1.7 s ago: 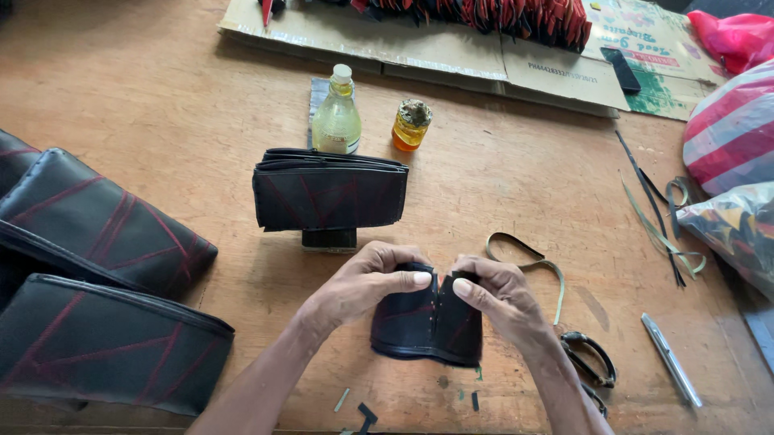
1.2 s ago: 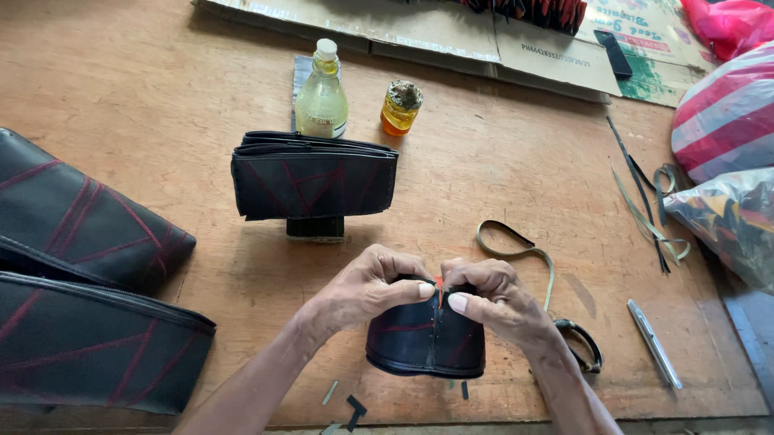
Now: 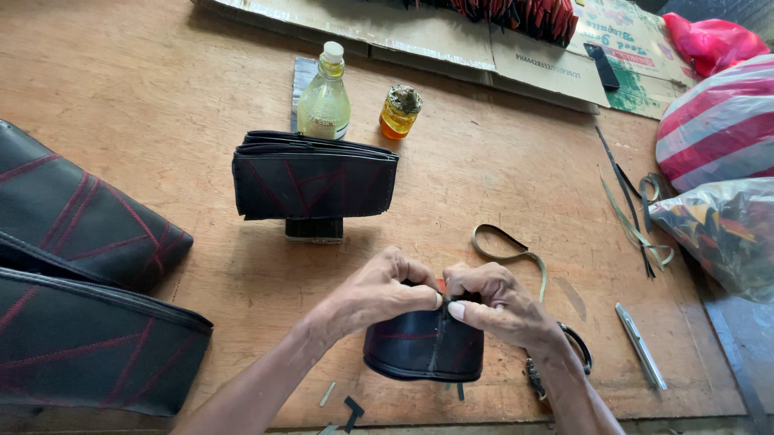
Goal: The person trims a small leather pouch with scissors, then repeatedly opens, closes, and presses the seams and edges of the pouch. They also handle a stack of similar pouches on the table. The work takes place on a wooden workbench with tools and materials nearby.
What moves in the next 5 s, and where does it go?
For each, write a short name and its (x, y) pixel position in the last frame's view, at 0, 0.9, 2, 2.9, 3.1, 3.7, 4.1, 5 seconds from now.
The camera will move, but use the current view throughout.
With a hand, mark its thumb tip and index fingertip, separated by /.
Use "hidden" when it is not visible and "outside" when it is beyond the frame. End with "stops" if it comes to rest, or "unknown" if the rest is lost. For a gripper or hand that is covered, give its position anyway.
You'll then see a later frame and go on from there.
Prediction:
black leather pouch with red stitching and orange lining: (424, 340) (428, 342) (433, 349) (405, 348) (404, 353) (406, 362) (405, 369) (410, 381)
left hand: (434, 301)/(437, 307) (434, 313)/(436, 310) (440, 316)/(434, 316) (392, 284)/(409, 278) (400, 297)/(408, 286) (413, 310)/(417, 294) (416, 309)/(419, 294) (410, 307)/(418, 304)
right hand: (454, 311)/(467, 313) (448, 319)/(457, 317) (446, 303)/(436, 309) (441, 302)/(422, 286) (434, 309)/(419, 288) (422, 323)/(425, 302) (423, 323)/(424, 302) (424, 310)/(422, 303)

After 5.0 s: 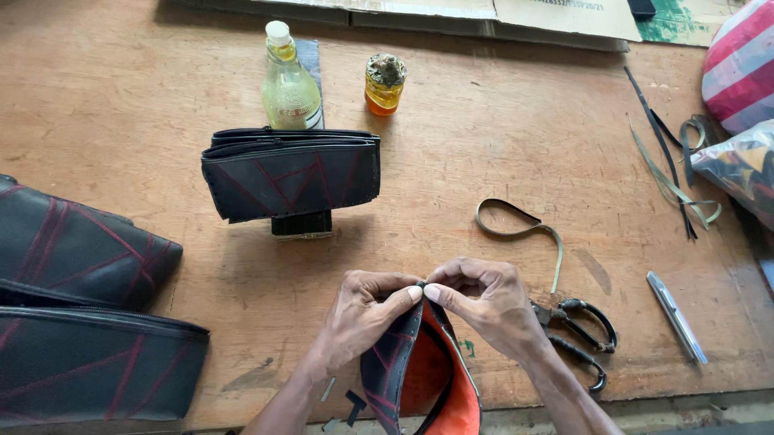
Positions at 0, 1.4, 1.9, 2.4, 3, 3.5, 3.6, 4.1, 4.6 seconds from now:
black leather pouch with red stitching and orange lining: (421, 366) (419, 375) (418, 373) (417, 377) (418, 380) (416, 380) (414, 381) (412, 385) (405, 358)
left hand: (416, 292)/(425, 287) (414, 306)/(426, 295) (418, 307)/(425, 293) (415, 311)/(424, 298) (413, 313)/(425, 298) (410, 311)/(421, 301) (407, 312)/(420, 305) (405, 318)/(418, 307) (403, 287)/(413, 267)
right hand: (431, 293)/(430, 286) (433, 315)/(430, 299) (434, 313)/(431, 310) (433, 310)/(431, 306) (430, 316)/(424, 309) (426, 313)/(424, 308) (426, 312)/(419, 308) (419, 322)/(419, 318) (423, 298)/(415, 275)

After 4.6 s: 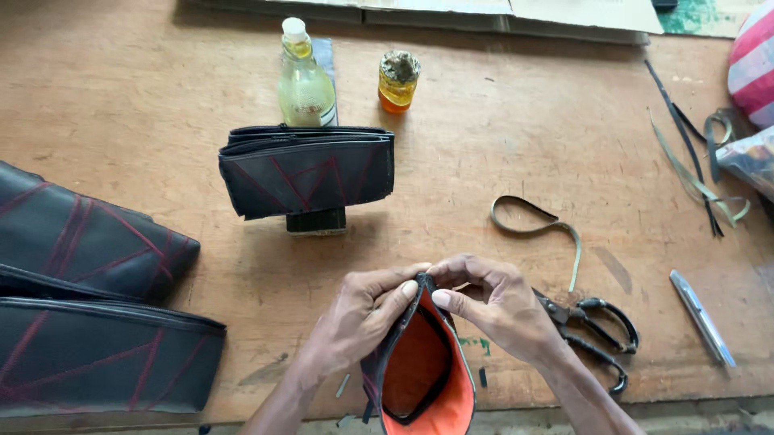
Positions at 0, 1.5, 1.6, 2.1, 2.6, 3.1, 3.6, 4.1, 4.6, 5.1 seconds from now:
black leather pouch with red stitching and orange lining: (418, 356) (421, 364) (420, 366) (419, 367) (416, 370) stops
left hand: (417, 285)/(426, 265) (416, 324)/(417, 267) (416, 325)/(415, 270) (416, 328)/(414, 272) (418, 324)/(416, 272) (412, 311)/(410, 268) (408, 355)/(399, 285) (411, 356)/(400, 286) (411, 360)/(397, 286) (412, 363)/(399, 284)
right hand: (437, 296)/(429, 273) (437, 312)/(436, 290) (438, 325)/(434, 290) (434, 330)/(434, 300) (431, 328)/(439, 305) (430, 319)/(434, 301) (436, 364)/(440, 312) (430, 364)/(436, 311) (427, 362)/(436, 314) (425, 360)/(435, 318)

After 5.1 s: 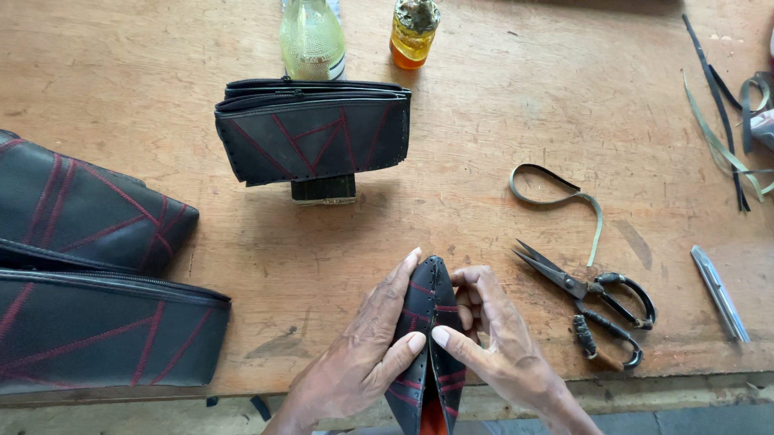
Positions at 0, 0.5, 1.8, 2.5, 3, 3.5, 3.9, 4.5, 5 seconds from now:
black leather pouch with red stitching and orange lining: (426, 346) (425, 345) (404, 292) (418, 294) (417, 293) (416, 296) (421, 309) stops
left hand: (423, 337)/(410, 256) (424, 335)/(412, 251) (367, 295)/(336, 289) (416, 325)/(396, 272) (416, 317)/(400, 270) (417, 307)/(400, 272) (423, 317)/(406, 283) (426, 315)/(401, 256) (417, 311)/(400, 276)
right hand: (435, 333)/(445, 291) (441, 321)/(447, 298) (520, 271)/(501, 235) (435, 305)/(457, 302) (431, 306)/(453, 300) (432, 298)/(452, 304) (431, 311)/(456, 314) (443, 294)/(450, 270) (434, 300)/(445, 272)

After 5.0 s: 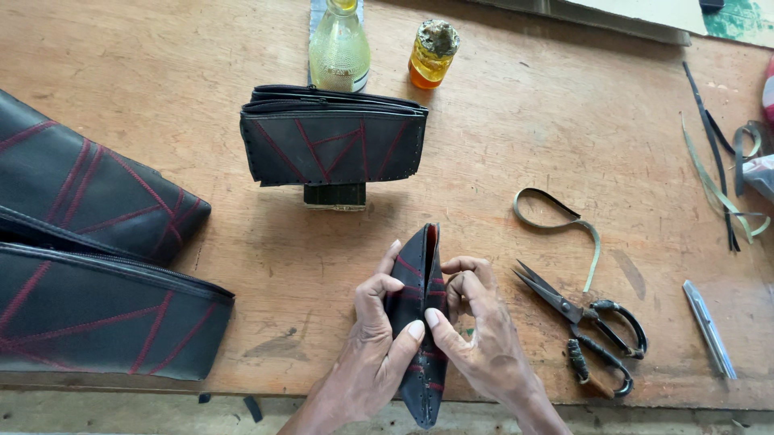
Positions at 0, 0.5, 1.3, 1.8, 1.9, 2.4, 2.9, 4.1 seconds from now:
black leather pouch with red stitching and orange lining: (420, 324) (423, 325) (421, 324) (422, 324) (421, 323) (422, 319) (427, 345) (427, 344)
left hand: (413, 323)/(399, 287) (421, 313)/(399, 276) (418, 302)/(404, 272) (416, 301)/(408, 269) (418, 298)/(410, 267) (422, 284)/(403, 254) (426, 294)/(416, 286) (433, 278)/(436, 254)
right hand: (431, 314)/(443, 287) (438, 297)/(448, 286) (432, 293)/(444, 301) (429, 293)/(452, 300) (428, 294)/(452, 300) (433, 277)/(446, 267) (438, 306)/(456, 297) (444, 290)/(467, 292)

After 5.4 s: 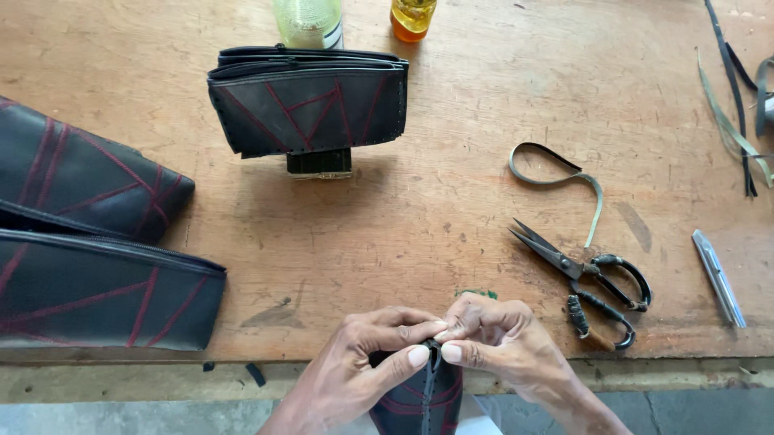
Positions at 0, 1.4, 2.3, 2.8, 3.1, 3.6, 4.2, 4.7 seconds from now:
black leather pouch with red stitching and orange lining: (418, 393) (415, 393) (414, 393) (411, 394) (410, 381) (402, 225) (410, 238) (410, 237)
left hand: (427, 356)/(445, 335) (422, 346)/(432, 344) (411, 368)/(437, 339) (412, 382)/(433, 341) (428, 396)/(431, 328) (415, 277)/(391, 236) (394, 303)/(365, 254) (398, 299)/(371, 251)
right hand: (453, 353)/(449, 342) (437, 345)/(455, 345) (439, 359)/(444, 343) (431, 368)/(440, 347) (435, 376)/(440, 329) (407, 278)/(414, 219) (398, 308)/(398, 273) (420, 299)/(412, 273)

